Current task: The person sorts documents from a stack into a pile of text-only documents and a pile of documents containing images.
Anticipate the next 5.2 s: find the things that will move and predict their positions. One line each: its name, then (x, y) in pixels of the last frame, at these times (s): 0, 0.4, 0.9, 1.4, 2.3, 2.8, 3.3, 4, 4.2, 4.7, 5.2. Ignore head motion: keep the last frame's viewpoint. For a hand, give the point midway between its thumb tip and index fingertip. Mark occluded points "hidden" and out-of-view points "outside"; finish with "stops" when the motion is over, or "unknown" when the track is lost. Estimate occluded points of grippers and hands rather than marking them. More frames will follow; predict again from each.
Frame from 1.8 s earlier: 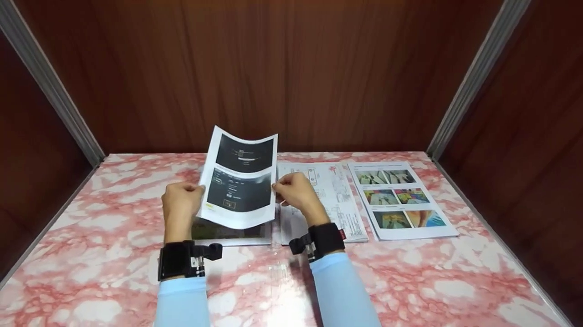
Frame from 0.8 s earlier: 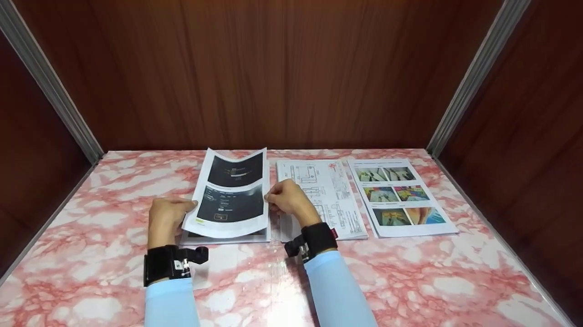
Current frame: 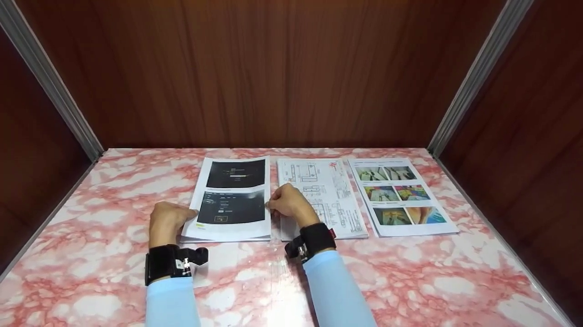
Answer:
left hand: (197, 213) (195, 214) (195, 206) (197, 206) (193, 198) (283, 172) (380, 199) (388, 207) (387, 206) (389, 207) (382, 200)
right hand: (273, 204) (274, 202) (272, 196) (270, 197) (273, 190) (356, 167) (437, 184) (445, 207) (443, 210) (444, 206) (446, 204)

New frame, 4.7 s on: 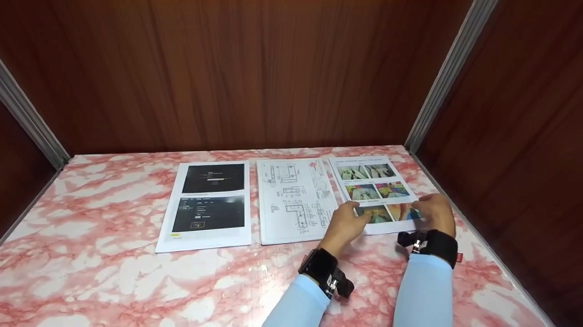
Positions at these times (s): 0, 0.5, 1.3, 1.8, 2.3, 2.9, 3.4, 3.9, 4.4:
sheet with six colorful photos: (377, 191) (380, 195) (370, 193) (363, 185) (349, 179) (315, 173) (275, 175) (231, 182) (208, 190)
left hand: (368, 205) (361, 199) (348, 198) (335, 194) (320, 188) (283, 189) (240, 187) (192, 192) (170, 198)
right hand: (420, 202) (422, 200) (409, 203) (402, 198) (388, 193) (357, 183) (316, 184) (270, 186) (249, 196)

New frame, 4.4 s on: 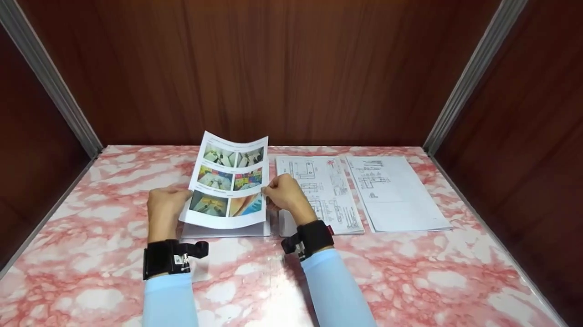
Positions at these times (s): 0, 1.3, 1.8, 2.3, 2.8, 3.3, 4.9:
sheet with six colorful photos: (231, 182) (233, 193) stops
left hand: (195, 188) (197, 207) (196, 207) (192, 204) (194, 202) (190, 200) (376, 200)
right hand: (269, 189) (273, 204) (274, 204) (277, 202) stops

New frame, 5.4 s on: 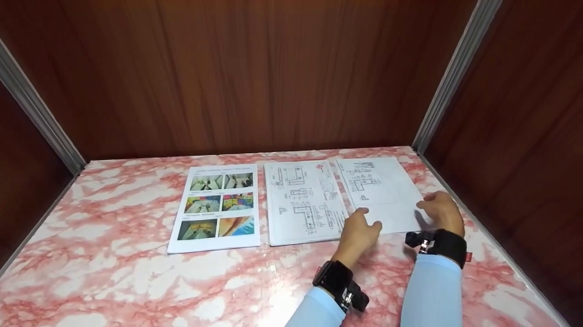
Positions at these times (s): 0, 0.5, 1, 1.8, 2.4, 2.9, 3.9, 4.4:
white document with small technical drawing: (383, 193) (385, 195) (392, 193) (393, 198) (397, 187) (387, 181) (372, 180) (335, 172)
left hand: (378, 213) (376, 210) (378, 212) (378, 214) (366, 203) (358, 197) (342, 189) (302, 176)
right hand: (426, 199) (432, 201) (444, 201) (439, 203) (440, 193) (433, 183) (407, 184) (372, 177)

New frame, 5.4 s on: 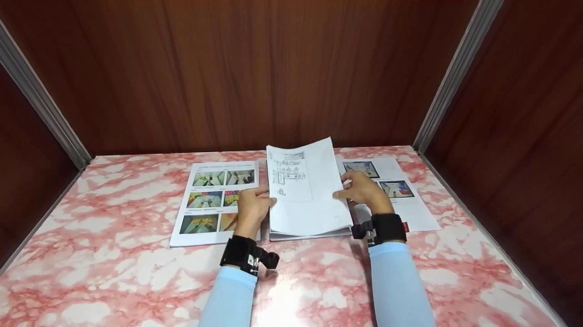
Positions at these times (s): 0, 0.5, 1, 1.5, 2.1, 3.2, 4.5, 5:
sheet with three photos: (386, 189) (386, 189) (386, 189) (386, 189) (386, 189) (386, 189) (386, 187) (390, 176)
left hand: (278, 191) (277, 199) (276, 198) (278, 198) (279, 198) (346, 186) (378, 207) (364, 193)
right hand: (341, 185) (342, 190) (349, 193) (343, 194) (345, 194) (406, 176) (430, 198) (439, 192)

